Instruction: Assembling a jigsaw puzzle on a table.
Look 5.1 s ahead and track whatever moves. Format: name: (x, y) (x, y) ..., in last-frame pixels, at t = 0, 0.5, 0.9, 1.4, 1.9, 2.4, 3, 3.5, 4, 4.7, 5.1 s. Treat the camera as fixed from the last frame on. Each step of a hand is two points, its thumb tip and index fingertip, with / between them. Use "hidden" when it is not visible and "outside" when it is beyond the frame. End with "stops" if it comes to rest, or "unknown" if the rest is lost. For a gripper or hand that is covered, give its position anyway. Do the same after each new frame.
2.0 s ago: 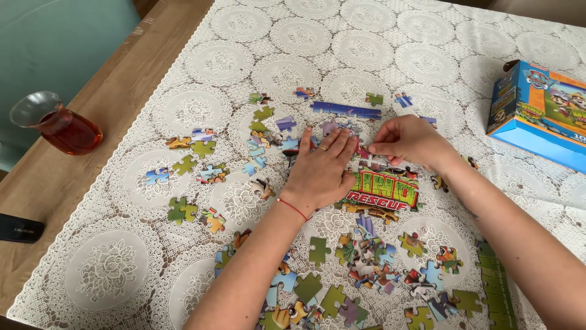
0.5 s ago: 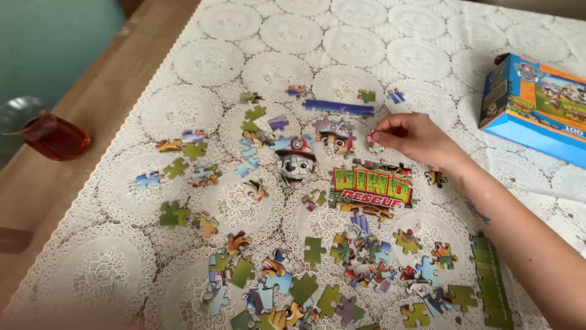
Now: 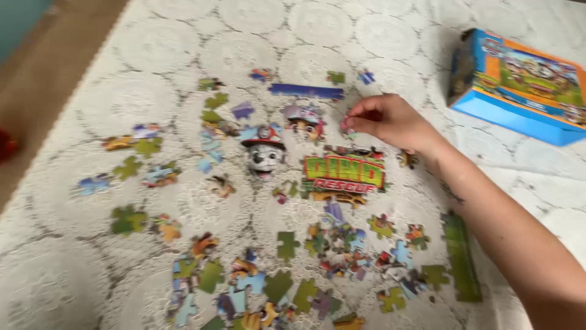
yellow and white puzzle piece: hidden hidden hidden hidden hidden hidden (289, 309) (289, 309) (311, 281) (348, 223) (346, 229)
right hand: (351, 126)/(346, 123) (351, 124)/(348, 122) (356, 123)/(352, 124) (359, 125)/(361, 109) (391, 198)/(387, 181) (419, 223)/(409, 207) (353, 323)/(339, 280) outside/(290, 300) (329, 298)/(305, 266) (367, 231)/(350, 216) (363, 227)/(349, 217)

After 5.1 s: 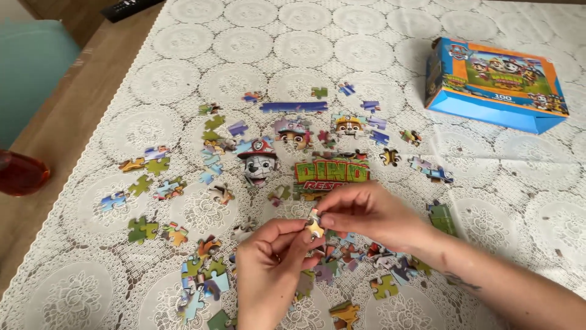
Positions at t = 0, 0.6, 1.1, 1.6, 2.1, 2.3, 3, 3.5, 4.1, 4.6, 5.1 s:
yellow and white puzzle piece: (315, 225) (357, 173) (400, 150) (402, 147) (380, 144) (369, 143) (386, 143) (371, 226) (365, 233) stops
left hand: (308, 232)/(311, 226) (327, 229)/(328, 204) (415, 201)/(396, 167) (417, 200)/(392, 163) (274, 187)/(253, 155) (263, 194)/(246, 160) (263, 190)/(248, 160) (261, 194)/(262, 178) stops
right hand: (328, 221)/(317, 213) (370, 172)/(358, 164) (407, 145)/(400, 142) (410, 143)/(402, 139) (392, 143)/(385, 141) (378, 139)/(372, 135) (398, 139)/(391, 131) (372, 218)/(371, 219) (364, 228)/(366, 225) stops

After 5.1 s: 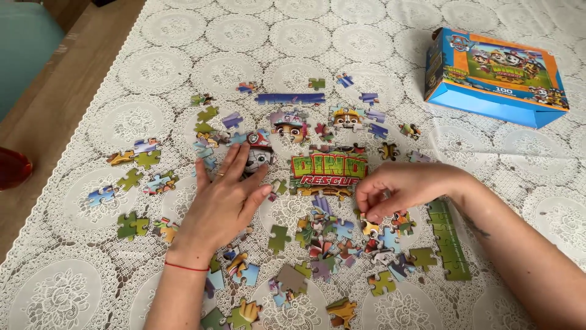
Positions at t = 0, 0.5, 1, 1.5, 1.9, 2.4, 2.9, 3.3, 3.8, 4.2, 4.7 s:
yellow and white puzzle piece: (371, 226) (370, 227) (374, 227) (374, 224) (361, 203) (375, 247) (375, 249) (375, 251) stops
left hand: (267, 189)/(265, 170) (268, 190)/(264, 170) (266, 188)/(265, 169) (265, 187)/(261, 166) (273, 196)/(274, 173) (306, 261)/(300, 201) (280, 253)/(272, 210) (290, 254)/(294, 228) (291, 275)/(295, 258) (288, 276)/(294, 261) (288, 277)/(289, 266)
right hand: (369, 222)/(368, 217) (366, 223)/(364, 217) (369, 222)/(366, 214) (369, 220)/(367, 214) (368, 197)/(354, 189) (377, 241)/(379, 231) (376, 289)/(316, 257) (394, 306)/(330, 274) (449, 238)/(416, 218) (442, 212)/(424, 193) (393, 253)/(393, 236)

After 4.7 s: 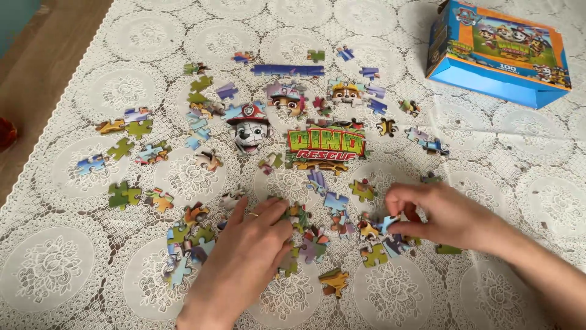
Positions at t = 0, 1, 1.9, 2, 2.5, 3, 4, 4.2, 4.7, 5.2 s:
lime green puzzle piece with pink edge: (362, 189) (362, 189) (361, 203) (356, 196) (323, 214) (330, 212) (329, 214) (329, 213) (303, 176) (287, 163)
left hand: (285, 250)/(286, 239) (328, 262)/(325, 218) (326, 247)/(324, 217) (326, 238)/(324, 210) (312, 209)/(317, 201) (317, 214)/(319, 207) (321, 217)/(322, 210) (320, 217)/(322, 210) (294, 170)/(299, 158) (289, 154)/(286, 134)
right hand: (390, 230)/(390, 213) (405, 212)/(388, 190) (366, 210)/(362, 191) (367, 207)/(361, 192) (339, 215)/(330, 200) (343, 207)/(337, 202) (340, 214)/(336, 216) (340, 214)/(335, 216) (344, 124)/(338, 109) (327, 116)/(327, 106)

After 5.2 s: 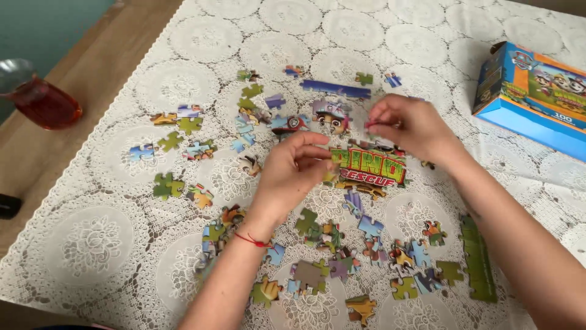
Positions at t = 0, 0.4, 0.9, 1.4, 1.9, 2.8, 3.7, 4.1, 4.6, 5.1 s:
pink puzzle piece: (371, 126) (365, 170) (363, 175) (363, 176) (342, 139) (359, 149) (357, 151) (331, 158) (317, 209) (316, 205)
lime green puzzle piece with pink edge: (330, 174) (350, 175) (349, 176) (348, 177) (334, 158) (357, 170) (355, 174) (326, 176) (302, 221) (301, 218)
left hand: (332, 166)/(331, 145) (347, 172)/(342, 143) (345, 172)/(343, 142) (350, 174)/(345, 144) (335, 149)/(318, 123) (349, 158)/(333, 141) (346, 162)/(326, 145) (321, 161)/(306, 139) (309, 208)/(306, 191) (307, 207)/(301, 190)
right hand: (370, 133)/(371, 122) (371, 168)/(361, 158) (367, 173)/(363, 161) (366, 175)/(364, 164) (381, 157)/(371, 147) (375, 162)/(372, 162) (377, 162)/(371, 163) (372, 166)/(365, 169) stops

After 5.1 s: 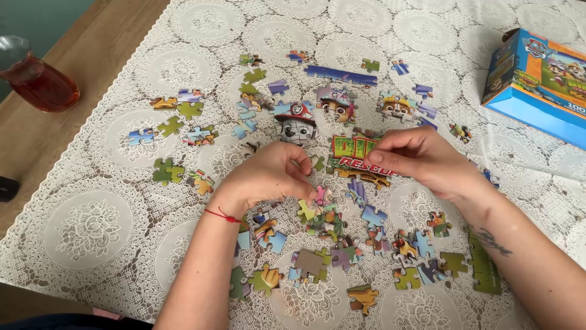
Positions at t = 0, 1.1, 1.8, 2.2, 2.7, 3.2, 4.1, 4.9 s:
pink puzzle piece: (322, 195) (352, 166) (438, 114) (423, 120) (422, 117) (464, 72) (441, 82) (444, 81)
lime green puzzle piece with pink edge: (307, 209) (338, 184) (420, 129) (408, 134) (408, 133) (444, 82) (431, 85) (434, 83)
pale blue patterned puzzle piece: (199, 134) (199, 134) (199, 134) (199, 134) (210, 127) (231, 132) (246, 153) (248, 150)
left hand: (313, 198)/(307, 181) (336, 170)/(319, 162) (175, 147)/(158, 121) (198, 166)/(177, 120) (214, 144)/(204, 126) (228, 146)/(222, 128) (245, 168)/(238, 154) (254, 166)/(247, 146)
right hand: (376, 161)/(369, 161) (355, 189)/(352, 189) (430, 128)/(425, 128) (419, 131)/(415, 133) (418, 129)/(416, 132) (453, 85)/(459, 96) (444, 92)/(451, 81) (338, 171)/(330, 149)

